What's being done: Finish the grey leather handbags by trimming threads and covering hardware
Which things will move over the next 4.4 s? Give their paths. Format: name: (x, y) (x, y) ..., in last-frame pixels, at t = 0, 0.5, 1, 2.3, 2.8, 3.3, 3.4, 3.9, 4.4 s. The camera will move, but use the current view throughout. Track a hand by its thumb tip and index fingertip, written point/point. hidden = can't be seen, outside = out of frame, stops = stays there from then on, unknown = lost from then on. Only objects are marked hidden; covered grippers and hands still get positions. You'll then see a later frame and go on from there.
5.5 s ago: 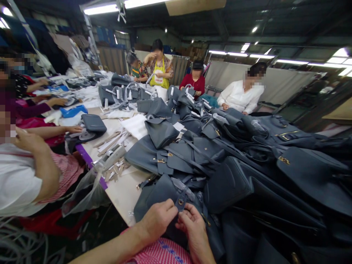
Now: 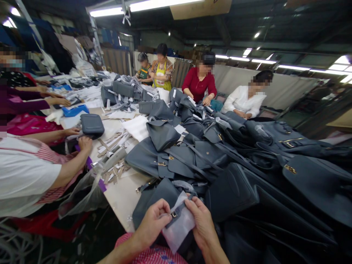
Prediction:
grey leather handbag: (164, 208) (165, 207) (168, 208) (168, 212) (165, 211) (163, 210) (164, 210) (166, 210) (172, 212)
white tissue paper sheet: (179, 222) (178, 223) (192, 223) (195, 230) (178, 228) (181, 211) (182, 208) (183, 205) (185, 202)
left hand: (170, 218)/(168, 217) (167, 226)/(170, 227) (192, 214)/(187, 216) (194, 202)/(194, 199) (189, 207)/(185, 210) (181, 204)/(182, 206) (180, 206)/(184, 204) (185, 208)/(182, 209) (185, 206)/(183, 210)
right hand: (185, 200)/(187, 197) (185, 200)/(184, 197) (196, 204)/(196, 198) unknown

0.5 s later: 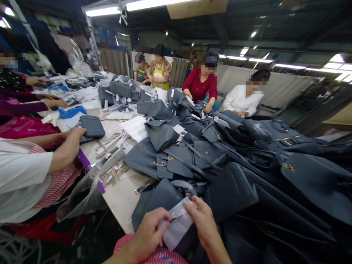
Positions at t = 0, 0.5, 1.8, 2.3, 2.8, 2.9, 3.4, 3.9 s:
grey leather handbag: (164, 208) (167, 209) (167, 213) (164, 212) (162, 211) (163, 211) (165, 211) (171, 213)
white tissue paper sheet: (178, 224) (192, 224) (195, 231) (177, 229) (180, 212) (181, 209) (182, 206) (184, 202)
left hand: (167, 228)/(170, 228) (191, 215)/(187, 217) (193, 203)/(193, 199) (188, 208)/(184, 211) (180, 205)/(181, 207) (179, 207)/(183, 204) (185, 208)/(182, 210) (184, 207)/(183, 211)
right hand: (184, 200)/(183, 197) (195, 204)/(195, 198) unknown

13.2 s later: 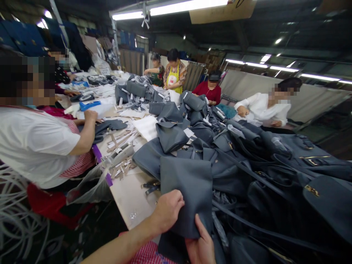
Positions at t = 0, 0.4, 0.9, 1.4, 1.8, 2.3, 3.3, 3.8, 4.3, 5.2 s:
grey leather handbag: (186, 199) (186, 198) (187, 195) (182, 197) (179, 208) (180, 214) stops
left hand: (184, 205)/(183, 210) (144, 219)/(154, 197) (161, 199)/(170, 183) (157, 191)/(165, 179) (175, 221)/(186, 226) outside/(183, 236) (181, 254)/(171, 240) (187, 254)/(171, 250) (187, 248)/(169, 244) (191, 244)/(169, 248)
right hand: (195, 213)/(189, 212) (203, 205)/(194, 199) outside/(182, 245) (199, 237)/(199, 247) (199, 245)/(198, 252) (195, 245)/(194, 249) (187, 253)/(181, 247) (186, 250)/(179, 254) (185, 249)/(179, 251) (185, 245)/(178, 247)

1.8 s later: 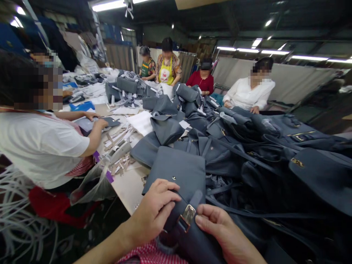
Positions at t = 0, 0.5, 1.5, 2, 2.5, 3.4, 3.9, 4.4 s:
grey leather handbag: (176, 191) (178, 197) (177, 201) (176, 200) stops
left hand: (172, 202)/(183, 205) (181, 242)/(182, 215) (181, 230)/(172, 220) (187, 230)/(172, 228) (186, 225)/(170, 224) (189, 221)/(170, 227) (182, 218)/(167, 223) (167, 220)/(176, 211)
right hand: (194, 219)/(195, 226) (193, 220)/(192, 225) (186, 228)/(181, 226) (185, 226)/(179, 231) (184, 225)/(179, 229) (184, 223)/(178, 226) (181, 225)/(176, 230) (183, 223)/(179, 227)

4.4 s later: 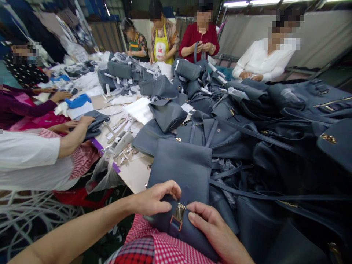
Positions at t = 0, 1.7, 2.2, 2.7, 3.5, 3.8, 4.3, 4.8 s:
grey leather handbag: (180, 188) (184, 192) (206, 175) (206, 173) (199, 176) (196, 178) (190, 182) (191, 181)
left hand: (171, 211)/(180, 201) (159, 199)/(161, 181) (189, 218)/(193, 192) (185, 218)/(196, 202) (178, 188)/(175, 198) (170, 189)/(171, 197) (163, 190)/(163, 196) (167, 202)/(166, 200)

